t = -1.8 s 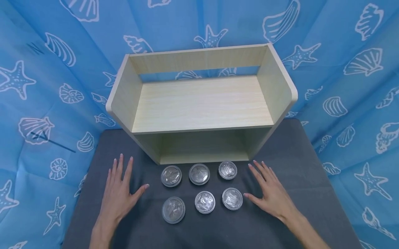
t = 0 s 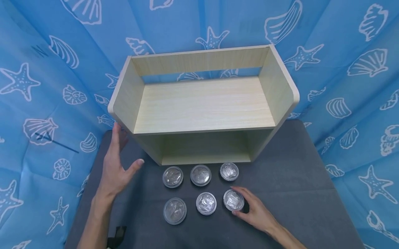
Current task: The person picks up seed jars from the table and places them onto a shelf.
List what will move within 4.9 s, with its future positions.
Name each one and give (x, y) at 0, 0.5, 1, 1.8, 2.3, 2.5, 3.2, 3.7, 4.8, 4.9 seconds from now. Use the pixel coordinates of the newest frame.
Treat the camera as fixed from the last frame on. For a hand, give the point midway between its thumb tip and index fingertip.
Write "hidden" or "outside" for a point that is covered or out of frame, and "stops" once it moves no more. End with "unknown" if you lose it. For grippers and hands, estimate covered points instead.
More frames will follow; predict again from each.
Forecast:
clear plastic seed jar: (233, 200) (234, 198) (234, 192) (232, 182) (227, 176) (224, 171) (210, 160) (198, 146) (173, 118) (171, 116)
left hand: (134, 141) (129, 132) (119, 117) (118, 101) (118, 95) stops
right hand: (236, 200) (235, 198) (235, 191) (234, 182) (229, 175) (226, 171) (213, 160) (201, 145) (177, 114) (174, 112)

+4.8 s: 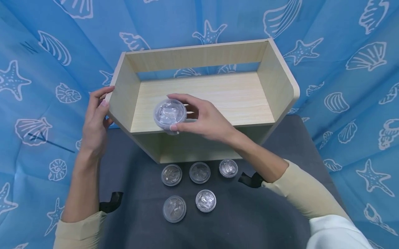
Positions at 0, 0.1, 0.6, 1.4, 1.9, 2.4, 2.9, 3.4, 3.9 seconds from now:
clear plastic seed jar: (171, 116) (168, 114) (159, 106) (150, 103) stops
right hand: (174, 112) (171, 110) (162, 103) (154, 97) (154, 97) (157, 95) (174, 98) (192, 108) (203, 117)

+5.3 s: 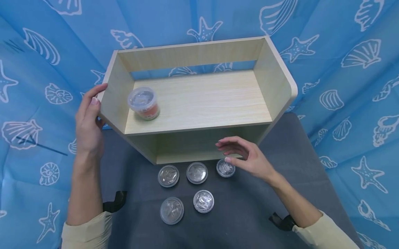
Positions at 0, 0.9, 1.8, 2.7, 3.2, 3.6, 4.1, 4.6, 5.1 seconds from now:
right hand: (227, 152) (235, 163) (233, 164) (229, 166) (230, 167) (232, 165) (233, 166) (233, 165) (233, 160)

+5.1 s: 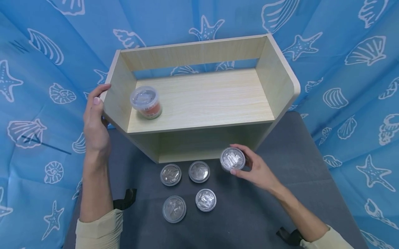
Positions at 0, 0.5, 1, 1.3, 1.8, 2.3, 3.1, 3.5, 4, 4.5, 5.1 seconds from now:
clear plastic seed jar: (233, 160) (232, 155) (232, 152) (231, 149) (228, 137) (228, 121) (213, 101) (206, 94) (199, 94) stops
right hand: (235, 159) (235, 155) (234, 151) (233, 148) (230, 136) (230, 118) (214, 98) (207, 88) (201, 88) (199, 87) (206, 90)

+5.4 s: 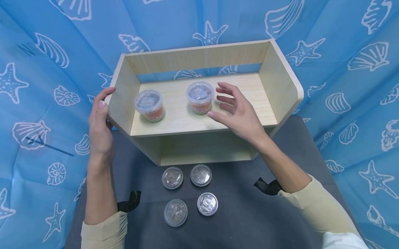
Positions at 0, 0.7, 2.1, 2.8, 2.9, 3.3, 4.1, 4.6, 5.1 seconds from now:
clear plastic seed jar: (208, 204) (208, 204) (208, 204) (208, 204) (208, 204) (208, 204) (208, 203) (210, 197) (215, 189)
right hand: (218, 100) (224, 129) (219, 176) (214, 192) (212, 194) (210, 199) (210, 203) (212, 196) (217, 186)

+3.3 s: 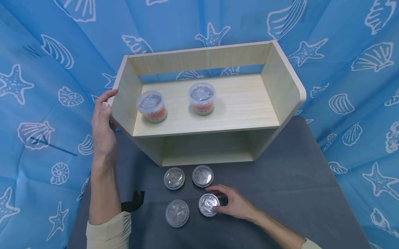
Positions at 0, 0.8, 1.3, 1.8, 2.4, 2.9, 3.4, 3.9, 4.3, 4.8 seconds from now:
clear plastic seed jar: (209, 205) (210, 204) (212, 198) (216, 190) (225, 173) (236, 158) (246, 131) (248, 110) (244, 100) (245, 95)
right hand: (212, 200) (211, 204) (214, 197) (219, 187) (228, 171) (240, 154) (251, 127) (254, 103) (250, 93) (252, 89)

